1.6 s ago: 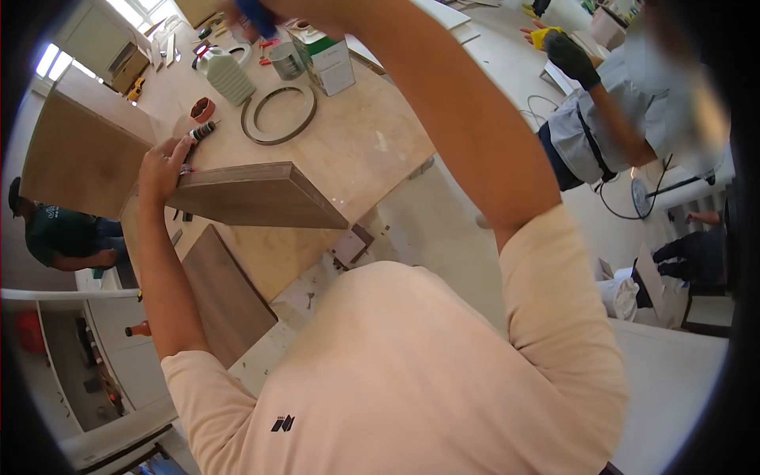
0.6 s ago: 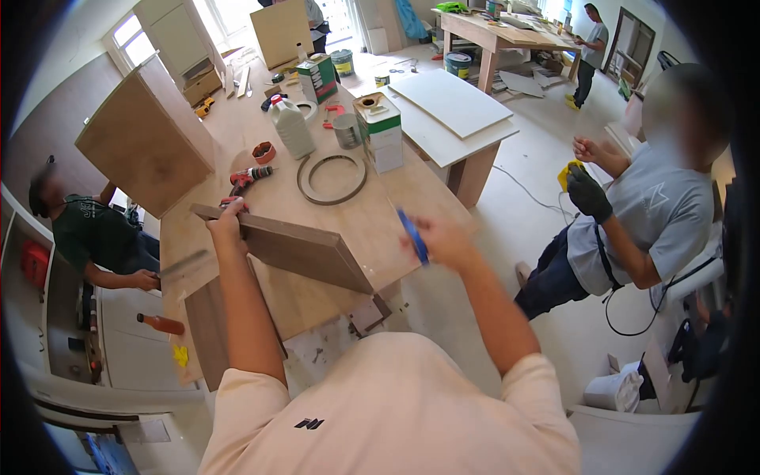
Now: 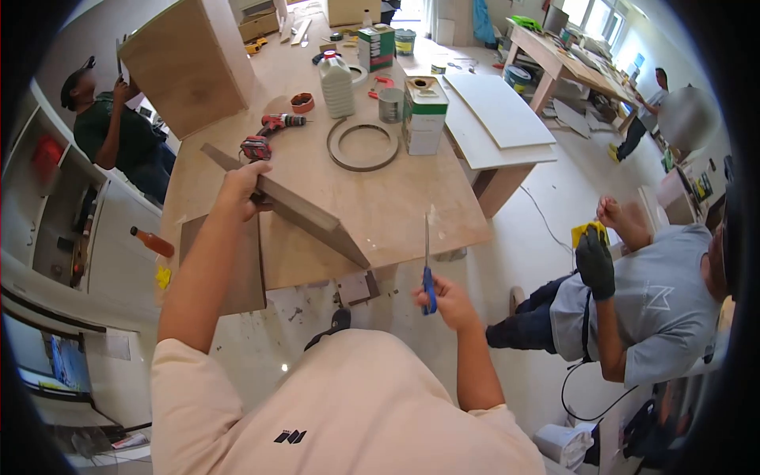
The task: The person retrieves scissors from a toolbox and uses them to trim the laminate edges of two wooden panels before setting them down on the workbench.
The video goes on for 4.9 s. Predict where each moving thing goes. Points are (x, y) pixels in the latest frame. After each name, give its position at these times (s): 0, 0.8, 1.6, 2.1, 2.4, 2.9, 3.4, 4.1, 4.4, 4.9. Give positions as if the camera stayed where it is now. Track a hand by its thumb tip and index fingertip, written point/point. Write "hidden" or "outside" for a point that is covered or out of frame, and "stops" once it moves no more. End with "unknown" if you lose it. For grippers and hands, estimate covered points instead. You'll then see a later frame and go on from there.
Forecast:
blue-handled scissors: (427, 271) (450, 338) (459, 337) (327, 75) (364, 117) (366, 108) (517, 193) (517, 113) (336, 121) (354, 128)
laminated wooden panel with two hinge holes: (294, 216) (298, 184) (328, 203) (333, 218) (327, 213) (326, 215) (328, 214) (333, 216) (312, 220) (325, 217)
left hand: (268, 167)/(264, 170) (254, 147)/(263, 122) (319, 189)/(346, 182) (334, 197)/(340, 178) (329, 182)/(332, 172) (327, 179)/(331, 172) (328, 181)/(335, 173) (329, 178)/(335, 173) (324, 181)/(329, 177) (156, 193)/(249, 215)
right hand: (421, 296)/(420, 280) (440, 345)/(444, 340) (449, 344)/(456, 337) (327, 124)/(357, 80) (345, 144)/(374, 122) (344, 140)/(374, 115) (472, 211)/(505, 185) (493, 165)/(506, 137) (334, 163)/(356, 128) (337, 158)/(359, 135)

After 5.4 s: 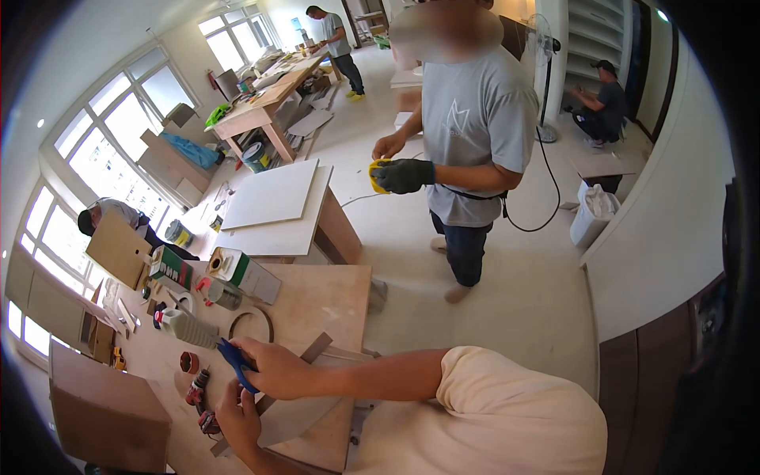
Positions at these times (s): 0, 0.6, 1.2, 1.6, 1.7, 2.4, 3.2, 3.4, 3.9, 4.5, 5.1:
blue-handled scissors: (224, 347) (223, 328) (468, 350) (495, 364) (477, 354) (488, 356) (475, 361) (465, 359) (465, 371) (473, 391) (486, 395)
laminated wooden panel with two hinge holes: (291, 410) (294, 410) (304, 397) (310, 391) (308, 388) (311, 392) (310, 399) (312, 398) (300, 406) (275, 413) (295, 422)
left hand: (246, 391)/(242, 385) (252, 389)/(244, 385) (269, 399)/(253, 387) (297, 401)/(276, 379) (291, 397)/(270, 376) (298, 412)/(278, 385) (284, 426)/(267, 405) (285, 429)/(265, 418) (277, 428)/(259, 418) (270, 421)/(255, 397) (290, 421)/(274, 395)
right hand: (245, 373)/(234, 345) (241, 364)/(228, 333) (464, 353)/(470, 358) (502, 371)/(504, 369) (485, 364)/(484, 363) (491, 366)/(492, 366) (483, 369)/(484, 368) (474, 369)/(476, 369) (469, 381)/(477, 383) (478, 401)/(484, 400) (486, 408)/(495, 410)

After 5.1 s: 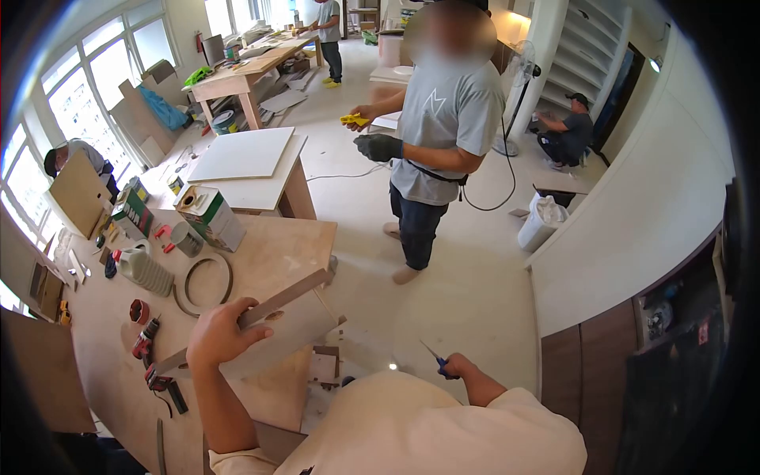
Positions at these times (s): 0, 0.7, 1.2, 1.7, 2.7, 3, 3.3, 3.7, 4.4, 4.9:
blue-handled scissors: (438, 360) (447, 372) (450, 382) (424, 374) (407, 371) (403, 373) (400, 374) (387, 374) (355, 358) (355, 356)
laminated wooden panel with two hinge holes: (271, 338) (273, 339) (272, 344) (261, 356) (253, 360) (254, 359) (250, 362) (261, 354) (276, 347) (276, 344)
left hand: (267, 335)/(251, 308) (238, 296)/(230, 298) (258, 329)/(241, 307) (252, 351)/(239, 334) (245, 352)/(233, 338) (246, 354)/(235, 339) (244, 355)/(234, 341) (255, 346)/(242, 326) (259, 338)/(242, 323) (259, 341)/(241, 317)
right hand: (438, 372)/(447, 375) (445, 383)/(455, 384) (446, 394)/(456, 395) (418, 385)/(427, 387) (398, 380)/(405, 381) (396, 385)/(403, 385) (392, 386)/(400, 385) (378, 384)/(384, 387) (346, 369)/(353, 371) (346, 368)/(354, 368)

